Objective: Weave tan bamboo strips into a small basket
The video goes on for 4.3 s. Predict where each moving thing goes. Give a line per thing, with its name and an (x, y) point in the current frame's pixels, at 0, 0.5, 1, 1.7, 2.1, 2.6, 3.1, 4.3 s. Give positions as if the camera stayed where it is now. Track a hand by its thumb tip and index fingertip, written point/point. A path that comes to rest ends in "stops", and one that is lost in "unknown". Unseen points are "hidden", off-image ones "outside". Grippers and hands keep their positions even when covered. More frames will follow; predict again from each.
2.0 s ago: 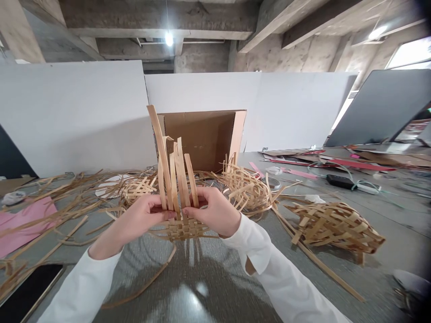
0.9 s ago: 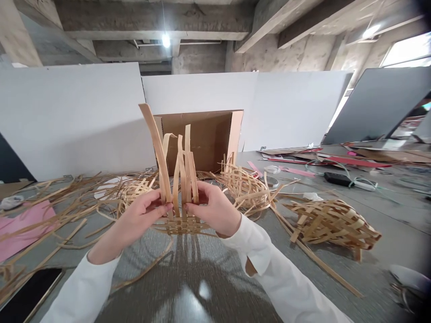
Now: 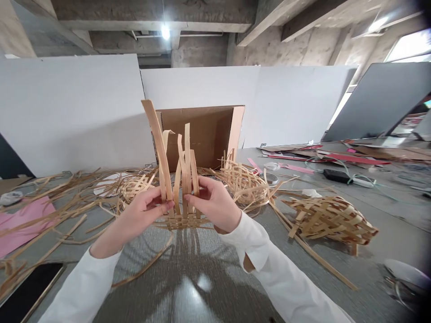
partly woven bamboo basket base with loose strips: (180, 214) (181, 213) (184, 213) (181, 252) (176, 263) (174, 268) (177, 264) (177, 265)
left hand: (176, 203)/(183, 197) (178, 203)/(185, 198) (181, 208)/(190, 202) (175, 274)/(184, 266) (170, 292)/(175, 289) (166, 294)/(172, 308) (166, 293)/(172, 297) (168, 274)/(167, 275)
right hand: (184, 197)/(181, 190) (183, 201)/(189, 198) (187, 200)/(184, 199) (187, 272)/(177, 272) (183, 300)/(167, 298) (179, 299)/(174, 309) (180, 298)/(179, 297) (181, 298)/(181, 292)

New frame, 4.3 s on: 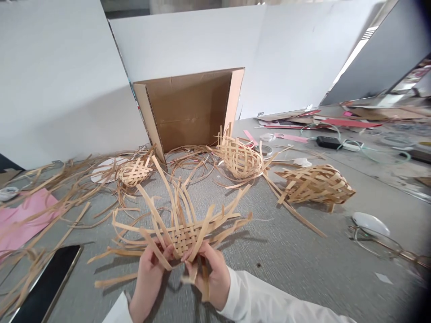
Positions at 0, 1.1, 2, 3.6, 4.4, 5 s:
partly woven bamboo basket base with loose strips: (182, 239) (181, 241) (181, 238) (175, 226) (179, 224) (180, 223)
left hand: (175, 246)/(174, 246) (178, 271)/(178, 267) (174, 259)/(178, 262) (170, 222)/(170, 221) (174, 238)/(179, 233) (175, 240)/(180, 247)

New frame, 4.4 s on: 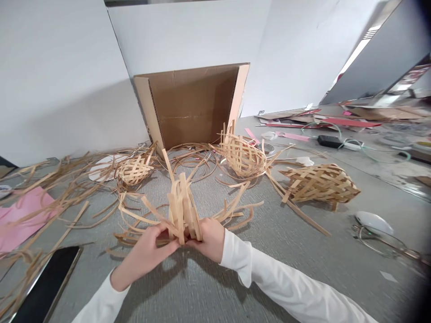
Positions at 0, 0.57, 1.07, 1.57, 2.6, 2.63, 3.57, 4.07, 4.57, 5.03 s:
left hand: (179, 239)/(184, 234) (180, 241)/(185, 249) (184, 247)/(188, 249) (186, 241)/(190, 249) (185, 238)/(190, 237) (185, 239)/(190, 236) (182, 237)/(188, 235) (186, 241)/(190, 234) (184, 238)/(186, 232) (182, 235)/(182, 235)

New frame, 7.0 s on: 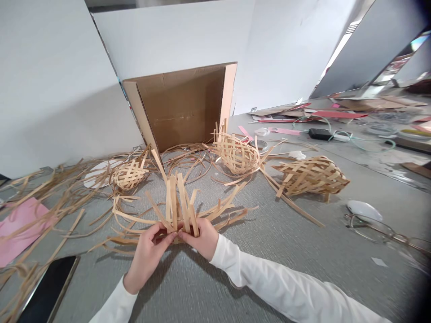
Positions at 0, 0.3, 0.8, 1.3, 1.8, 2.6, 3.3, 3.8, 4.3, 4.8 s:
left hand: (176, 232)/(177, 227) (176, 231)/(177, 227) (175, 231)/(175, 228) (174, 231)/(173, 231) (169, 231)/(170, 226) (160, 234)/(160, 237) (171, 233)/(162, 220) (172, 233)/(175, 241) (177, 236)/(181, 235) (180, 238)/(179, 233)
right hand: (179, 234)/(174, 232) (179, 236)/(174, 236) (180, 232)/(175, 233) (180, 235)/(176, 231) (181, 235)/(178, 233) (181, 234)/(182, 234) (175, 239)/(171, 233) (178, 233)/(175, 232) (177, 232)/(176, 227) (174, 239)/(180, 223)

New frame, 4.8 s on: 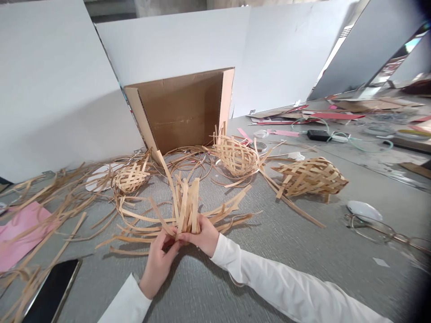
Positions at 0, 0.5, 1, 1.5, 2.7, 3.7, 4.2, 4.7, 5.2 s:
partly woven bamboo basket base with loose strips: (184, 222) (180, 223) (178, 224) (179, 224) (178, 226) stops
left hand: (181, 239)/(180, 235) (178, 236)/(176, 229) (178, 237)/(178, 240) (179, 240)/(180, 235) (182, 242)/(183, 238) (184, 247)/(187, 246) (177, 241)/(181, 235) (173, 235)/(176, 230) (173, 234)/(176, 229)
right hand: (176, 240)/(182, 224) (188, 250)/(183, 232) (183, 229)/(185, 230) (186, 222)/(190, 223) (183, 236)/(184, 232) (177, 243)/(181, 245) (181, 239)/(181, 241) (182, 235)/(182, 230) (188, 236)/(185, 239)

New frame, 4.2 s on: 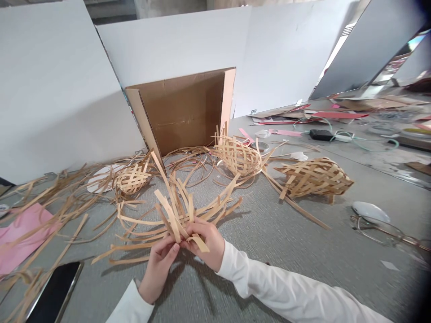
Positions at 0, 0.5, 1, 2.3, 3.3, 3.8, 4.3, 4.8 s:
left hand: (179, 243)/(183, 238) (175, 237)/(178, 232) (175, 237)/(178, 231) (176, 237)/(175, 236) (174, 235)/(172, 232) (177, 240)/(176, 238) (182, 241)/(182, 241) (180, 238)/(182, 237)
right hand: (184, 241)/(184, 244) (184, 237)/(184, 232) (190, 238)/(188, 242) (184, 244)/(189, 223) (186, 238)/(188, 239) (185, 243)/(179, 238) (183, 238)/(181, 242) (189, 229)/(191, 242)

